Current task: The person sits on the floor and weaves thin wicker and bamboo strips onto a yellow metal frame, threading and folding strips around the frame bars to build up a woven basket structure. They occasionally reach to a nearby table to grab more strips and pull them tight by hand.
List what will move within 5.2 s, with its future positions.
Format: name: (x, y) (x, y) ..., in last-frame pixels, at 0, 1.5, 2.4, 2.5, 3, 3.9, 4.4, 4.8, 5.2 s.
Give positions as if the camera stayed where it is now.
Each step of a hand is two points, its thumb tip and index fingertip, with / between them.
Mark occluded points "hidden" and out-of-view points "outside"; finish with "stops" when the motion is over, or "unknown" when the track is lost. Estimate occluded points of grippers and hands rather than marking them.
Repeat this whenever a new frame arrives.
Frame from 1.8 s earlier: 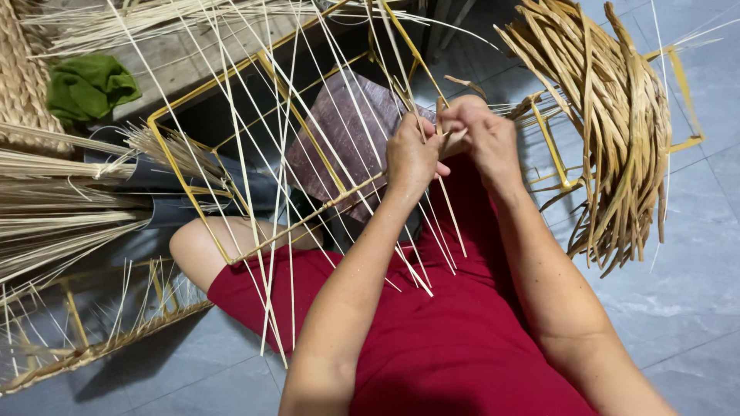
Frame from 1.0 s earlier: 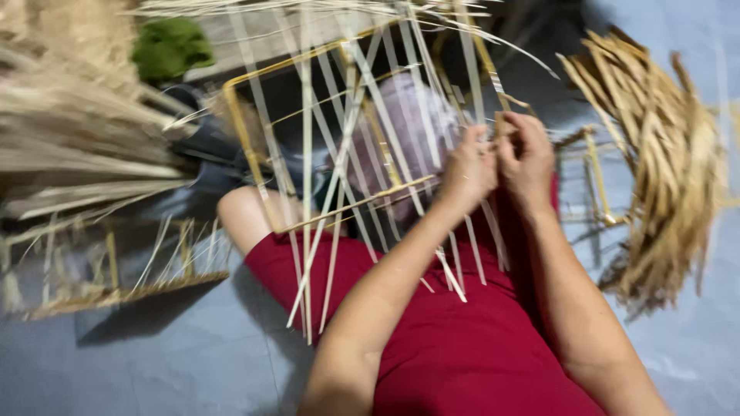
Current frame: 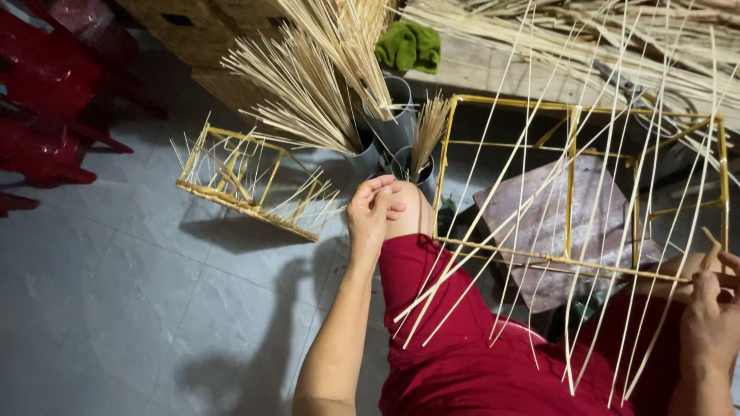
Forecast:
thin pale bamboo stick: hidden hidden hidden hidden hidden outside outside (417, 34) (556, 141)
left hand: (387, 188)/(391, 180) (369, 90)/(347, 66) (349, 62)/(337, 32) (352, 52)/(326, 23) (366, 32)/(345, 14) outside/(348, 5) outside unknown
right hand: (706, 280)/(718, 265) (706, 282)/(715, 278) (710, 284)/(718, 279) (712, 283)/(719, 278) (709, 287)/(719, 280) (705, 284)/(712, 277) (695, 278)/(701, 272) (693, 270)/(708, 260) outside/(708, 271)

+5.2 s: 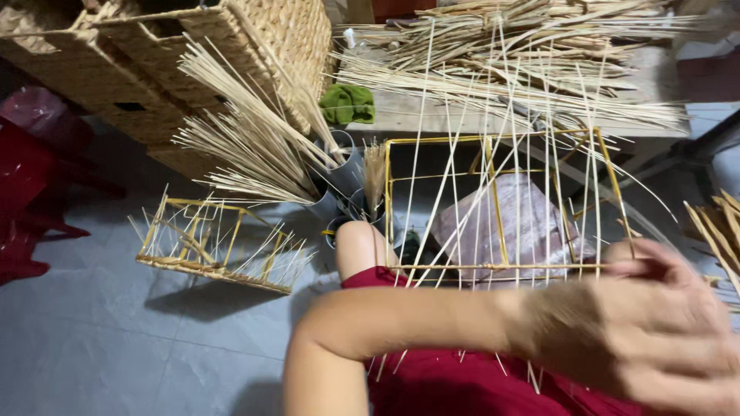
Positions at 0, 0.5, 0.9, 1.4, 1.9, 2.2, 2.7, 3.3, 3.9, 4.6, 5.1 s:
yellow metal basket frame with stakes: (499, 206) (489, 206) (476, 201) (454, 200) (458, 198) (456, 199) (457, 196) (455, 194) (457, 189) (456, 188) (448, 186)
thin pale bamboo stick: (472, 171) (659, 273) (735, 347) (597, 291) (592, 268) (551, 251) (567, 256) (578, 233) (572, 244) (567, 236) (557, 242)
left hand: (708, 387)/outside outside (548, 291)/(563, 273) (553, 261)/(545, 230) (570, 268)/(563, 269) (571, 262)/(566, 269) (569, 257)/(565, 258) (565, 255)/(559, 252) (565, 252)/(558, 245) (562, 248)/(554, 237) (556, 247)/(566, 251)
right hand: (666, 271)/(624, 258) (655, 278)/(617, 262) outside/(711, 301) (596, 303)/(600, 277) (595, 251)/(592, 251) outside (708, 179)/(685, 183) (589, 224)/(583, 221) (577, 238)/(577, 228) (589, 273)/(577, 262) (544, 258)/(545, 249)

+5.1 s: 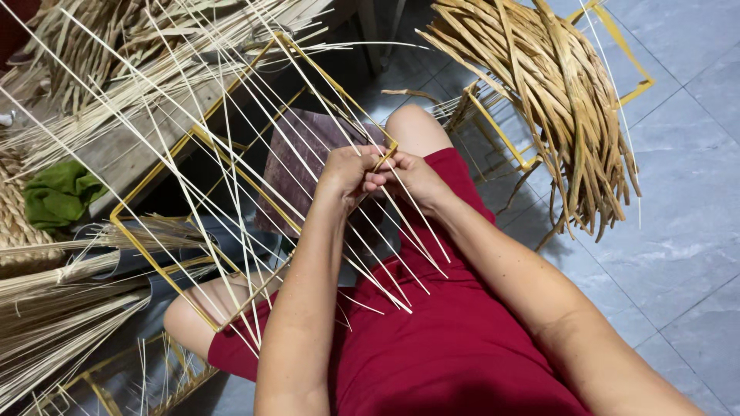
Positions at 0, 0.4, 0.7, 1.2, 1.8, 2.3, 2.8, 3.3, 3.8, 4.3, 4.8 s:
yellow metal basket frame with stakes: (249, 185) (256, 177) (260, 180) (272, 181) (271, 188) (269, 185) (276, 186) (293, 189) (292, 195) (292, 196) (305, 198)
thin pale bamboo stick: (376, 150) (369, 147) (364, 141) (367, 114) (365, 113) (363, 114) (365, 107) (382, 107) (377, 102) (375, 105) (384, 100)
tied bundle of dried water hyacinth strands: (87, 58) (87, 58) (87, 58) (87, 58) (87, 58) (87, 58) (87, 58) (87, 58) (87, 58) (87, 58) outside
left hand: (377, 157)/(388, 152) (381, 143)/(383, 147) (394, 152)/(385, 145) (402, 148)/(404, 149) (403, 158)/(404, 161) (399, 150)/(399, 158) (403, 149)/(399, 151) (253, 123)/(250, 108) (145, 79)/(126, 76) (150, 28)/(91, 6) (158, 12)/outside
right hand: (377, 172)/(373, 162) (407, 152)/(409, 156) (402, 141)/(404, 153) (409, 156)/(416, 152) (418, 181)/(419, 179) (417, 161)/(419, 150) (422, 152)/(421, 157) (431, 158)/(431, 164) (435, 170)/(435, 178) (439, 183)/(439, 189) (448, 189)/(450, 193)

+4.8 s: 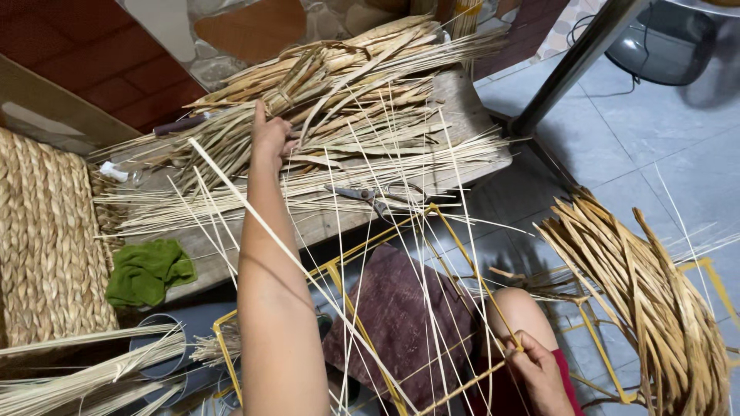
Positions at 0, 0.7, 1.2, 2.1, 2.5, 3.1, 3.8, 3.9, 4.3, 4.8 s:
yellow metal basket frame with stakes: (368, 324) (369, 320) (365, 309) (364, 272) (371, 285) (374, 336) stops
thin pale bamboo stick: (474, 257) (476, 252) (471, 251) (468, 258) (473, 273) (521, 403) stops
tied bundle of dried water hyacinth strands: (268, 106) (267, 117) (205, 63) outside outside outside outside outside (92, 225) (323, 347)
single dried water hyacinth strand: hidden hidden hidden hidden hidden outside (461, 349) (500, 328) (579, 270) outside
left hand: (289, 121)/(257, 95) (265, 132)/(250, 89) (226, 89)/(185, 77) outside outside outside outside/(281, 372) (243, 406)/(254, 341) outside (481, 364)/(487, 340)
right hand: (510, 351)/(511, 357) (511, 350)/(512, 354) (503, 327)/(499, 333) (491, 290)/(487, 282) (500, 295)/(502, 280) (501, 403)/(518, 391) (555, 357)/(564, 361) (583, 341)/(590, 347) (724, 357)/(722, 350) outside

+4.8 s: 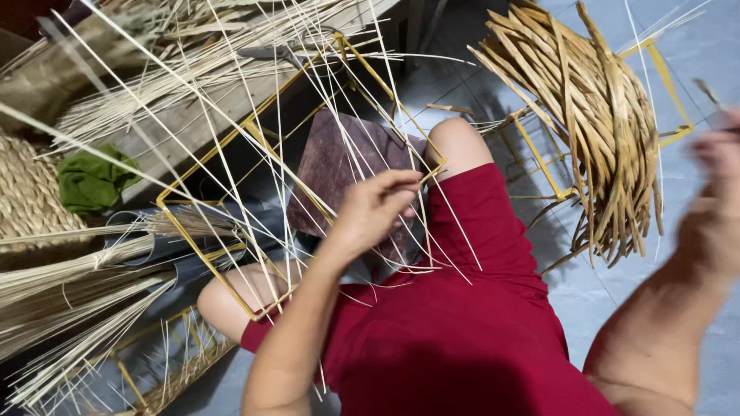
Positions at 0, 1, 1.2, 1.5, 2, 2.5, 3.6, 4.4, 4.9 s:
single dried water hyacinth strand: (711, 102) (428, 159) (451, 149) (527, 128) (463, 152) (448, 162) (446, 159) (433, 163) (461, 160)
left hand: (408, 188)/(415, 166) (426, 172)/(424, 162) (430, 169)/(430, 162) (431, 169)/(434, 161) (432, 168)/(435, 160) (431, 168)/(432, 161) (426, 164)/(431, 161) (429, 171)/(431, 162) (432, 162)/(430, 165)
right hand: (686, 142)/(701, 127) (437, 157)/(435, 150) (475, 130)/(467, 137) (605, 70)/(592, 58) (476, 142)/(473, 138) (455, 159)/(455, 151) (456, 155)/(454, 147) (436, 171)/(437, 159) (462, 162)/(469, 156)

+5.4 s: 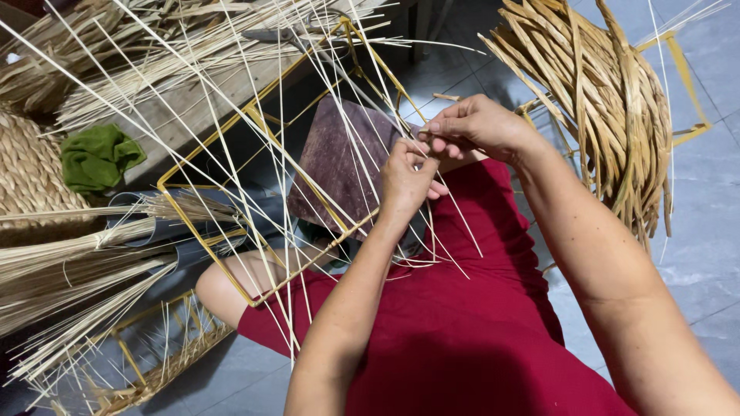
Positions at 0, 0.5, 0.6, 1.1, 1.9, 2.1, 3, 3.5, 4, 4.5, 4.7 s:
thin pale bamboo stick: (407, 125) (409, 130) (410, 130) (410, 131) (409, 129) (416, 129) (423, 136) (429, 123) (432, 129) stops
single dried water hyacinth strand: (425, 136) (403, 105) (404, 114) (450, 169) (458, 139) (415, 77) (444, 165) (448, 149) (437, 75) (407, 97) (435, 160)
left hand: (435, 156)/(423, 149) (436, 154)/(438, 161) (437, 155)/(439, 166) (435, 152)/(437, 160) (444, 166)/(432, 152) (443, 165)/(437, 154) (439, 159)/(440, 162) (439, 164)/(441, 157) (444, 165)/(434, 150) (445, 164)/(439, 165) (444, 161)/(437, 165)
right hand: (431, 125)/(423, 134) (488, 109)/(472, 117) (484, 135)/(472, 140) (459, 176)/(457, 182) (425, 106)/(415, 123) (458, 89)/(442, 117) (456, 172)/(452, 173) (459, 146)/(462, 139) (429, 126)/(423, 113) (453, 183)/(452, 166) (442, 181)/(444, 168)

